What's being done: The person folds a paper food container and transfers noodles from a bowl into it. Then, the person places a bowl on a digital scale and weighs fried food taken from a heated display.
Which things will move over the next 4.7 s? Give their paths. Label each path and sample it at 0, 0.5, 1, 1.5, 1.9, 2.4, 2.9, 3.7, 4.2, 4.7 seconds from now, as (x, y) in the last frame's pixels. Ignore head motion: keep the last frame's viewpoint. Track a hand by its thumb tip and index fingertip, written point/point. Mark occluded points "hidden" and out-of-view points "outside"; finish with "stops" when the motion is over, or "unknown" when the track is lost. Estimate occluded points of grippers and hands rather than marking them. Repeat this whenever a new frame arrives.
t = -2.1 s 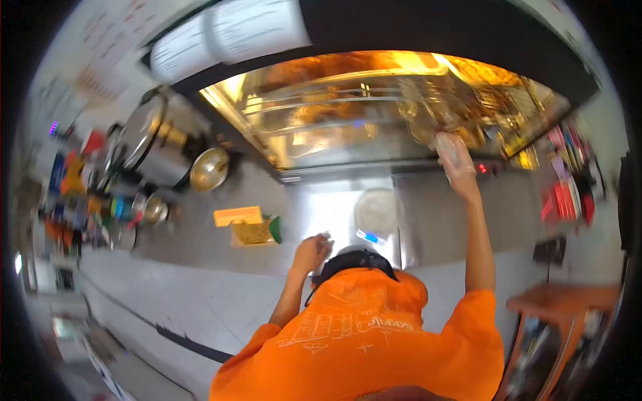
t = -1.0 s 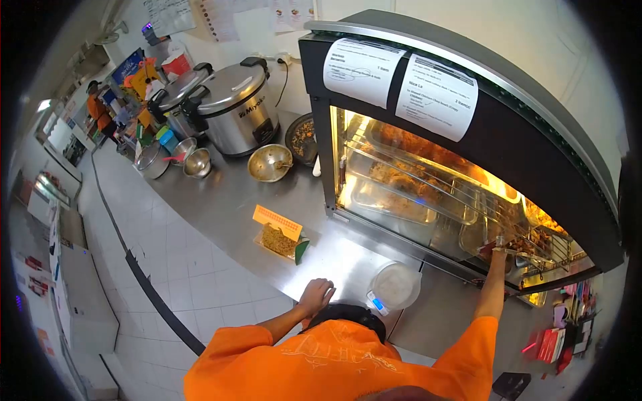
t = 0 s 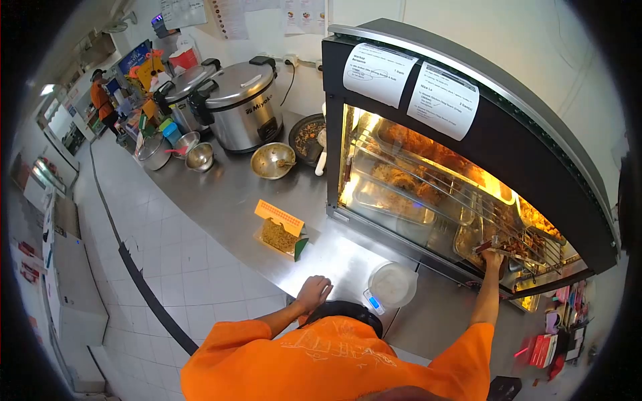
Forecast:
right hand: (486, 243)/(490, 245) (487, 254)/(492, 256) (486, 250)/(488, 257) (488, 254)/(489, 263) (483, 255)/(485, 255) (476, 258)/(479, 259) (486, 255)/(490, 255) (490, 254)/(500, 255) stops

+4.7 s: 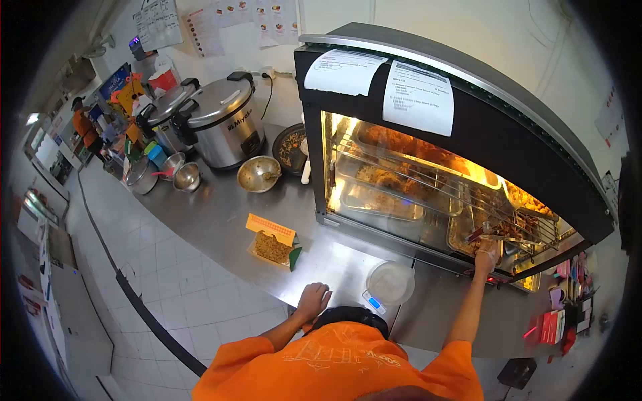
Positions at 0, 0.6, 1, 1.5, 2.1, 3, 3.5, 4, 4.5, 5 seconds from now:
handful of fried food pieces: hidden hidden hidden hidden (468, 279) (400, 290) stops
right hand: (485, 240)/(493, 238) (501, 242)/(513, 248) (501, 244)/(506, 244) (506, 251)/(511, 249) (489, 281)/(484, 279) (406, 285)/(411, 279) (406, 287)/(410, 282) (403, 285)/(408, 283) stops

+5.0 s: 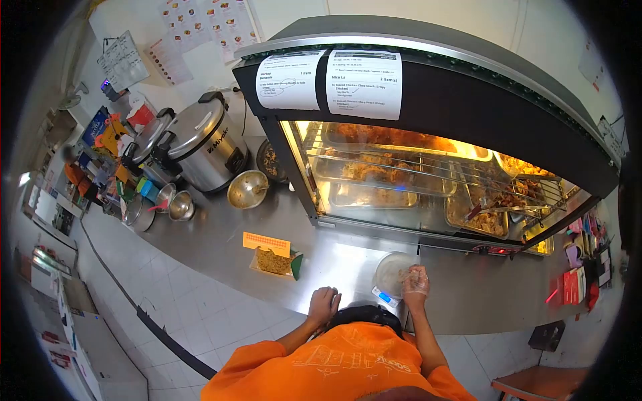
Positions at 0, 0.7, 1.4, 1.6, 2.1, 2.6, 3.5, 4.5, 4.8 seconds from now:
handful of fried food pieces: (410, 278) (410, 272) (395, 276) (395, 277) (398, 276) (398, 276) (398, 276) (399, 267) (404, 266)
right hand: (408, 275)/(410, 272) (410, 272)/(411, 269) (407, 277)/(409, 266) (407, 276)/(410, 267) (413, 271)/(419, 263) (437, 274)/(444, 268) (431, 275)/(439, 268) (393, 277)/(396, 264) (400, 274)/(402, 264)

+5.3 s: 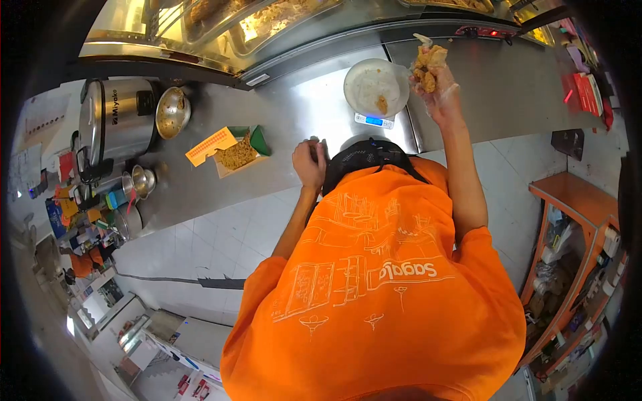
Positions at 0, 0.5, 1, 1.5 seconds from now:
handful of fried food pieces: (427, 67) (372, 91) (377, 80) (471, 5)
right hand: (428, 68)/(422, 54) (360, 105)/(360, 87) (364, 87)/(372, 87) (492, 3)/(483, 0)

